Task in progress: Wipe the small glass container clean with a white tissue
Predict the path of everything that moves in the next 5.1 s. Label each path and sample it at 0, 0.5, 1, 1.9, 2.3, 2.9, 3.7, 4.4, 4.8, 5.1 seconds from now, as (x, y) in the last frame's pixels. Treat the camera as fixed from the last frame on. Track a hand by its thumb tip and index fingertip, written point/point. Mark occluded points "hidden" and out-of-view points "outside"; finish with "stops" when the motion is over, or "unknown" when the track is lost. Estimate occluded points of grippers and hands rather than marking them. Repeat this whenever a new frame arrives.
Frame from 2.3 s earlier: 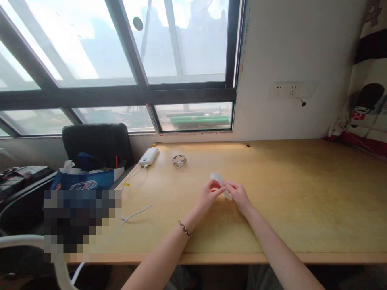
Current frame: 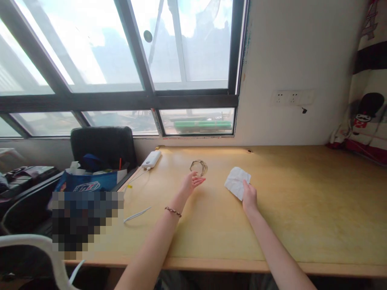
small clear glass container: (198, 168) (223, 181) (230, 184) (228, 186) (233, 185) (229, 187) (230, 189) (233, 187) (233, 190) (233, 185)
white tissue: (238, 182) (231, 179) (230, 180) (235, 184) (235, 187) (230, 191) (231, 192) (235, 191) (237, 188) (235, 192)
left hand: (198, 174)/(199, 174) (228, 184)/(229, 186) (236, 192)/(230, 186) (231, 191)/(226, 189) (234, 189)/(235, 182) (220, 181)/(228, 182) (226, 182)/(230, 186) (229, 186)/(234, 182) (232, 191)/(232, 189) (233, 193)/(230, 186)
right hand: (243, 180)/(238, 182) (243, 180)/(230, 176) (234, 185)/(231, 182) (236, 185)/(235, 190) (235, 187)/(232, 193) (234, 185)/(233, 192) (233, 186)/(234, 190) (236, 183)/(233, 189) (240, 187)/(241, 188) (237, 183)/(235, 193)

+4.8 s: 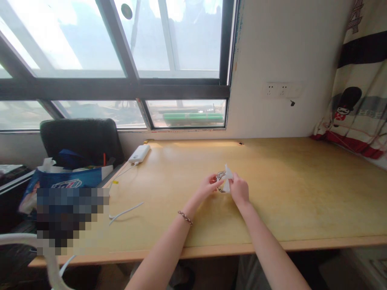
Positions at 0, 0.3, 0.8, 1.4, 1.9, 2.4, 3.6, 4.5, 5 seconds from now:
small clear glass container: (223, 181) (224, 177) (223, 180) (221, 180) (223, 176) (222, 176) (222, 174) (221, 176) (216, 173)
left hand: (223, 182)/(222, 180) (224, 184)/(221, 178) (223, 184)/(221, 181) (221, 180)/(219, 174) (224, 181)/(219, 180) (225, 186)/(219, 179) (226, 184)/(218, 179) (219, 176)/(219, 179) (215, 174)/(215, 177)
right hand: (231, 178)/(231, 179) (228, 175)/(226, 184) (232, 178)/(232, 179) (230, 179)/(232, 180) (228, 176)/(225, 182) (231, 177)/(231, 175) (223, 178)/(221, 181) (228, 178)/(225, 173) (216, 185)/(215, 177)

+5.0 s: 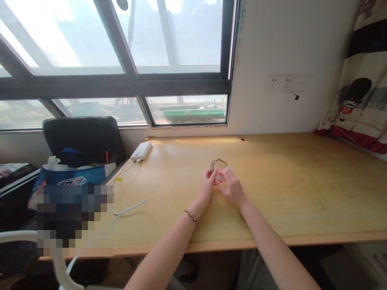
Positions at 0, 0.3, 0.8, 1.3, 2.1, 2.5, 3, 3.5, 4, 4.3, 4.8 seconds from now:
small clear glass container: (218, 169) (220, 170) (222, 173) (220, 173) (225, 170) (221, 169) (220, 176) (220, 172) (220, 167) (220, 168) (219, 179)
white tissue: (224, 173) (225, 172) (227, 172) (230, 171) (227, 170) (226, 171) (231, 170) (229, 172) (221, 169) (231, 168) (224, 169)
left hand: (217, 171)/(217, 173) (220, 173)/(218, 175) (219, 173)/(219, 179) (216, 172)/(216, 180) (228, 177)/(223, 174) (220, 172)/(219, 175) (217, 171)/(215, 181) (219, 172)/(217, 177) (221, 173)/(218, 172) (219, 171)/(217, 173) (216, 171)/(216, 180)
right hand: (218, 182)/(217, 173) (219, 178)/(219, 179) (221, 180)/(215, 182) (216, 179)/(216, 176) (239, 170)/(235, 164) (225, 176)/(225, 166) (221, 180)/(219, 178) (219, 179)/(217, 177) (229, 172)/(222, 171) (225, 174)/(222, 174) (226, 174)/(220, 174)

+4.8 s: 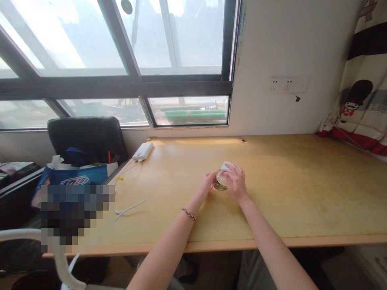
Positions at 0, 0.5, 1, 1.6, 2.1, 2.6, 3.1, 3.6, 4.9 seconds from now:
small clear glass container: (220, 180) (223, 168) (223, 173) (222, 172) (223, 172) (220, 168) (221, 172) stops
left hand: (217, 171)/(216, 180) (224, 177)/(218, 173) (222, 172)/(226, 176) (226, 179)/(219, 172) (227, 180)/(224, 179) (223, 176)/(219, 172) (225, 176)/(221, 176) (226, 176)/(222, 175) (220, 172)/(221, 177)
right hand: (227, 175)/(221, 174) (228, 171)/(222, 170) (232, 172)/(225, 169) (231, 172)/(225, 170) (231, 174)/(227, 167) (231, 173)/(225, 168) (230, 173)/(224, 168) (231, 173)/(226, 169) (218, 179)/(220, 172)

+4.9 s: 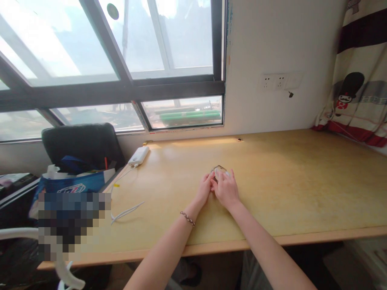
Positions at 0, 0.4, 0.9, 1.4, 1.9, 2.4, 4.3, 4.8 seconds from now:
small clear glass container: (219, 174) (219, 169) (219, 170) (225, 174) (214, 174) (216, 170) (213, 178) (206, 175)
white tissue: (224, 174) (220, 184) (222, 178) (227, 182) (221, 171) (225, 184) (215, 167) (205, 175)
left hand: (214, 173)/(217, 178) (220, 180)/(216, 172) (208, 168)/(217, 175) (221, 181)/(220, 177) (220, 179)/(218, 176) (211, 173)/(212, 169) (207, 170)/(210, 176) (201, 170)/(205, 171)
right hand: (213, 180)/(215, 173) (218, 176)/(215, 173) (229, 170)/(222, 169) (231, 169)/(228, 168) (218, 178)/(212, 172) (227, 170)/(221, 169) (224, 175)/(218, 167) (213, 186)/(205, 176)

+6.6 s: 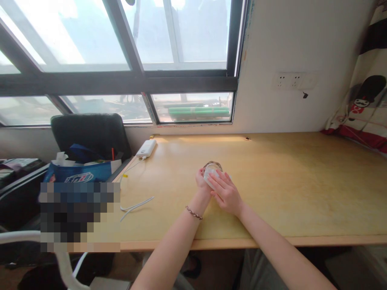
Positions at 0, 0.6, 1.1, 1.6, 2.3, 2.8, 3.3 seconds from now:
small clear glass container: (212, 172) (214, 173) (215, 175) (220, 177) (234, 183) (227, 171) (239, 178)
white tissue: (210, 175) (211, 175) (219, 168) (230, 186) (238, 181) (237, 182) (240, 167)
left hand: (205, 168)/(208, 171) (207, 167)/(211, 170) (210, 167)/(209, 174) (213, 167)/(216, 173) (236, 178)/(237, 180) (219, 166)/(231, 176) (234, 182)/(231, 179)
right hand: (215, 192)/(208, 180) (216, 190)/(210, 177) (223, 181)/(220, 167) (232, 172)/(221, 172) (239, 170)/(240, 179) (239, 168)/(232, 168) (245, 166)/(238, 167)

